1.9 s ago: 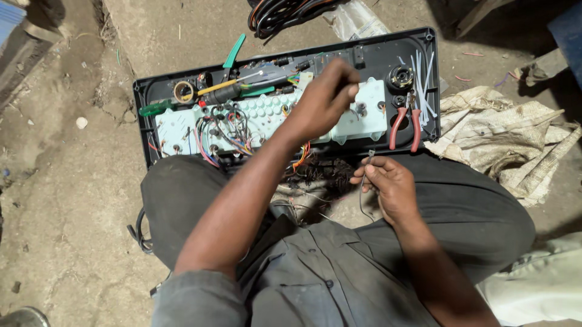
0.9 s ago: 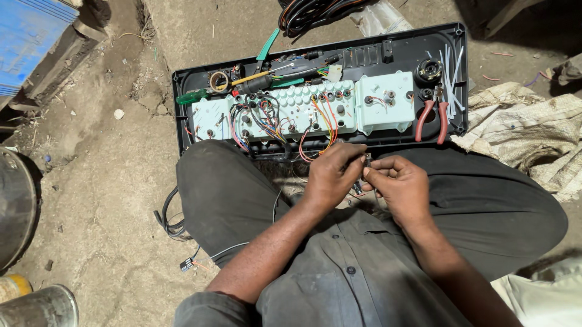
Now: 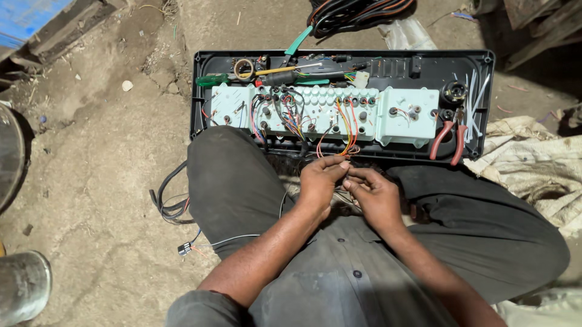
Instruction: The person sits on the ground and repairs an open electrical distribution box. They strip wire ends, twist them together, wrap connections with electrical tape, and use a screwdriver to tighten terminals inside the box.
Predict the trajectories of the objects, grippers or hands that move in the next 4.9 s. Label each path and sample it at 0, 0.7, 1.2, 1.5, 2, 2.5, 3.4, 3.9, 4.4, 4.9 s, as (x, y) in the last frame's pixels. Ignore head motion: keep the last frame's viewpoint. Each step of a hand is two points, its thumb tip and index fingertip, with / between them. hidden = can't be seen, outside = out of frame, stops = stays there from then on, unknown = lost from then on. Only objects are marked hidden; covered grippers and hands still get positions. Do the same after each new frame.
thin grey wire: (344, 194) (338, 194) (346, 183) (352, 182) (351, 184) (346, 186) (349, 187) (350, 186) (337, 142) (345, 147)
left hand: (346, 163)/(346, 158) (329, 132)/(328, 127) (330, 118)/(331, 114) (328, 114)/(328, 110) (329, 116)/(327, 113) (328, 117)/(327, 114) (325, 120)/(325, 115) (330, 121)/(328, 116) (329, 119)/(329, 112) (200, 79)/(197, 68)
right hand: (348, 183)/(348, 172) (340, 129)/(336, 115) (342, 125)/(337, 113) (344, 126)/(338, 114) (342, 128)/(338, 114) (341, 129)/(336, 115) (341, 128)/(336, 114) (339, 126)/(335, 113) (335, 122)/(337, 116) (339, 123)/(340, 117)

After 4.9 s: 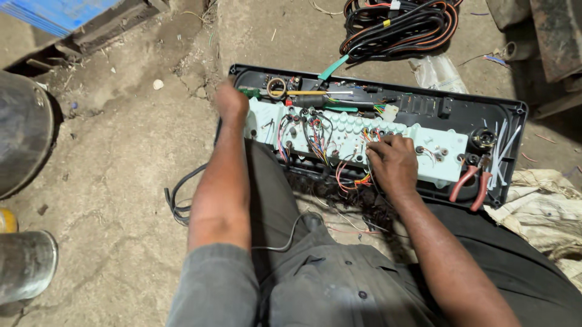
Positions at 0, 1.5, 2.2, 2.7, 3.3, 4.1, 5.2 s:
green-handled screwdriver with yellow shaft: (286, 93) (342, 105) (392, 102) (419, 113) (402, 111) (404, 122) (418, 111)
left hand: (235, 90)/(234, 79) (324, 83)/(335, 37) (408, 122)/(408, 79) (403, 114)/(428, 92) (414, 123)/(413, 86) (421, 142)/(415, 95) (394, 97)/(416, 83)
right hand: (368, 153)/(370, 146) (370, 152)/(373, 144) (369, 148)/(377, 139) (368, 144)/(380, 135) (363, 147)/(380, 131) (361, 145)/(369, 131) (363, 144)/(371, 139)

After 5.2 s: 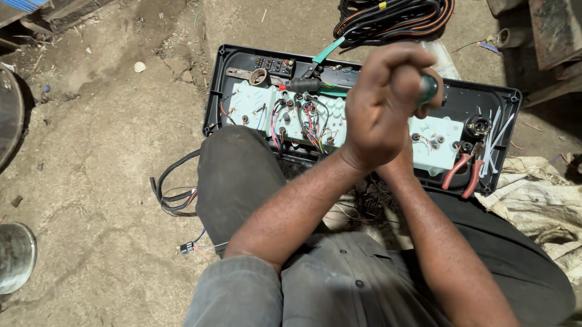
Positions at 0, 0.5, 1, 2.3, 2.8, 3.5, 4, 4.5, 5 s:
green-handled screwdriver with yellow shaft: (424, 91) (412, 80) (429, 62) (432, 69) (421, 49) (428, 54) (432, 57) hidden hidden
left hand: (406, 70)/(426, 57) (435, 83)/(418, 45) (433, 70)/(435, 40) (443, 93)/(445, 42) (443, 99)/(447, 57) (419, 51)/(433, 42) (474, 62)/(476, 48) (489, 71)/(494, 61) (500, 92)/(504, 79)
right hand: (362, 129)/(369, 125) (366, 140)/(374, 128) (356, 140)/(371, 123) (361, 148)/(360, 155) (355, 153)/(367, 144) (364, 158)/(368, 162) (365, 152)/(374, 153) (372, 131)/(377, 119) (375, 131)/(379, 114)

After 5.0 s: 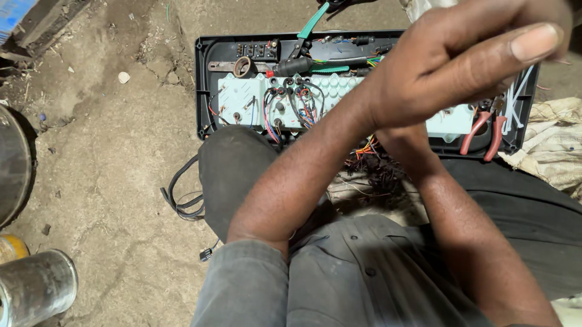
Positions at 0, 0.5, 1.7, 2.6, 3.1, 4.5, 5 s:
green-handled screwdriver with yellow shaft: hidden hidden (388, 54) (376, 50) (400, 25) (248, 58) (248, 58)
red-handled pliers: (486, 126) (486, 126) (486, 126) (486, 126) (486, 126) (487, 108) (494, 112)
thin grey wire: hidden hidden hidden hidden hidden (383, 154) (339, 177)
left hand: (517, 57)/(523, 31) (471, 64)/(480, 46) (450, 19)/(418, 7) (406, 49)/(424, 34) (411, 40)/(404, 4) (396, 160)/(396, 152) (335, 157)/(346, 150)
right hand: (370, 106)/(374, 84) (393, 99)/(383, 78) (368, 95)/(371, 83) (384, 88)/(380, 87) (379, 80)/(384, 77) (458, 126)/(498, 106) (470, 132)/(496, 126)

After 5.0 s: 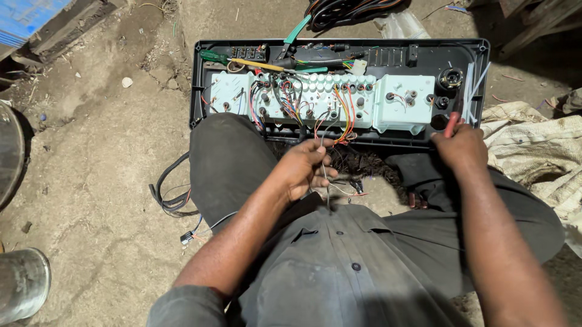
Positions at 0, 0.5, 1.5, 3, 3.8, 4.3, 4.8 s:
red-handled pliers: (453, 120) (445, 125) (445, 125) (402, 182) (368, 183) (410, 189) (401, 171)
thin grey wire: (324, 168) (313, 143) (334, 140) (348, 155) (353, 154) (353, 148) (385, 135)
left hand: (321, 149)/(330, 144) (314, 148)/(319, 147) (340, 151)/(345, 147) (344, 168)/(344, 166) (344, 178)/(345, 183) (342, 162)/(350, 150) (377, 140)/(380, 132)
right hand: (436, 137)/(456, 134) (322, 124)/(317, 137) (323, 115)/(322, 118) (406, 208)/(398, 191) (376, 201)/(365, 195) (410, 216)/(397, 203) (393, 199)/(386, 175)

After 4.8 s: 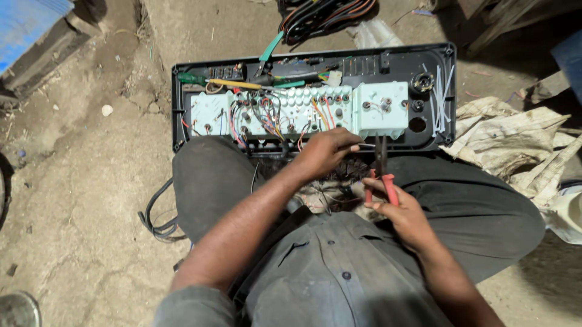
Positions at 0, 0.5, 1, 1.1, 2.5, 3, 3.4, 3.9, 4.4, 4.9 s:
red-handled pliers: (381, 179) (368, 163) (362, 160) (362, 157) (438, 118) (430, 115) stops
thin grey wire: (362, 144) (355, 150) (351, 149) (350, 148) (313, 130) (307, 140) (303, 138) (313, 144) stops
left hand: (355, 150)/(358, 142) (357, 151)/(356, 142) (352, 146)/(352, 141) (351, 144)/(350, 143) (317, 122)/(321, 120) (301, 171)/(306, 167) (316, 176)/(324, 170) (322, 172)/(325, 168) (321, 171)/(328, 162) (320, 164)/(323, 156)
right hand: (377, 206)/(368, 183) (367, 189)/(372, 164) (365, 180)/(363, 162) (367, 175)/(365, 158) (422, 135)/(445, 127) (338, 158)/(339, 148) (334, 163)/(335, 159) (336, 169)/(333, 169) (334, 171)/(335, 166) (335, 160)/(336, 160)

